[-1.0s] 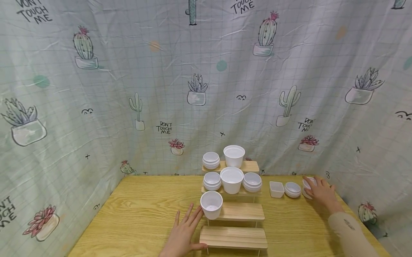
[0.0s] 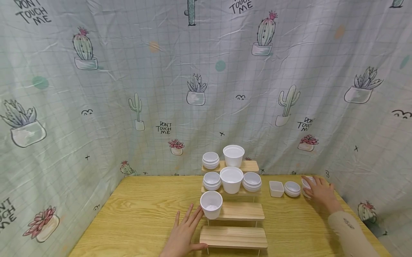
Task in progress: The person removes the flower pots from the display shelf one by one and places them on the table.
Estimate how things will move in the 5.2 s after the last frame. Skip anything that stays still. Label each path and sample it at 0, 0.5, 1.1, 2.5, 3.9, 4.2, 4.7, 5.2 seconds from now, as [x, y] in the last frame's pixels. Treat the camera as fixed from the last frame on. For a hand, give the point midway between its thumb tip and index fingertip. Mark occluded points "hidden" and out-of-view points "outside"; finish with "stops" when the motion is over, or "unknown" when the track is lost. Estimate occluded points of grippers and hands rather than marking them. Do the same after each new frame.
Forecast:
right hand: [302, 183] [302, 183] [292, 185] [266, 205] [217, 213] [208, 212] [200, 209] [197, 208]

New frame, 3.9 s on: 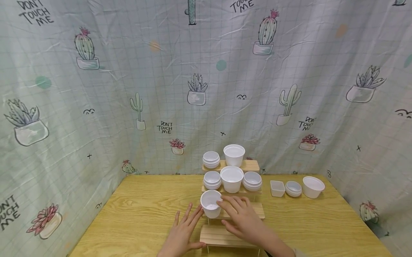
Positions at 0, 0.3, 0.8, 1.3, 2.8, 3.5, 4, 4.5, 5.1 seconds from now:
medium white tapered flower pot: [211, 204] [211, 204] [211, 204] [211, 204] [219, 206] [230, 208] [240, 211] [251, 211] [263, 209]
right hand: [217, 212] [208, 211] [200, 208] [197, 207] [207, 212] [218, 212] [226, 214] [239, 216] [252, 212]

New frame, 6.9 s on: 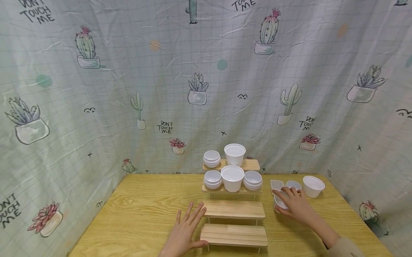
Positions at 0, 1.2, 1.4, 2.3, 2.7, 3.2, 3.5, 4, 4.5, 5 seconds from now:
right hand: [274, 200] [274, 200] [274, 200] [271, 192] [268, 190] [257, 183] [253, 180] [250, 180] [247, 180] [246, 181]

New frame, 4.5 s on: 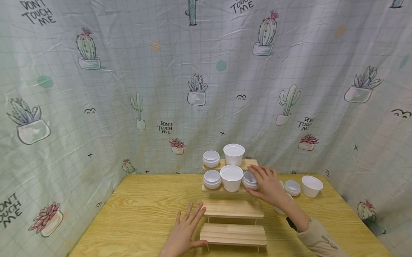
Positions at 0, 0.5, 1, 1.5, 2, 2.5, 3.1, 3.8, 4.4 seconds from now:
small white rounded flower pot: [252, 181] [252, 180] [252, 180] [254, 183] [257, 186] [263, 189] [276, 198] [291, 206] [303, 209]
right hand: [246, 179] [245, 181] [246, 182] [247, 184] [251, 187] [256, 190] [268, 197] [284, 206] [292, 209]

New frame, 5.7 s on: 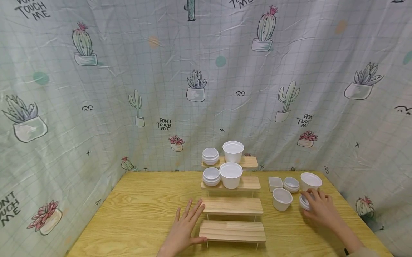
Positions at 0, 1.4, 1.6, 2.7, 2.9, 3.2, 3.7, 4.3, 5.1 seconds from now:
right hand: [301, 202] [294, 200] [293, 200] [295, 200] [296, 201] [296, 199] [288, 195] [273, 190] [248, 186]

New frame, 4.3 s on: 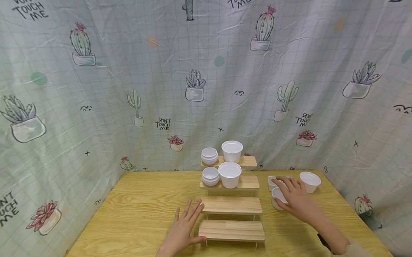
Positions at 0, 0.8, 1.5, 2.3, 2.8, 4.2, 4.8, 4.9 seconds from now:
large white rimmed flower pot: [230, 175] [230, 175] [230, 175] [230, 175] [230, 175] [244, 184] [254, 187] [257, 188]
right hand: [272, 189] [247, 185] [227, 181] [221, 177] [221, 176] [234, 185] [243, 188] [246, 189]

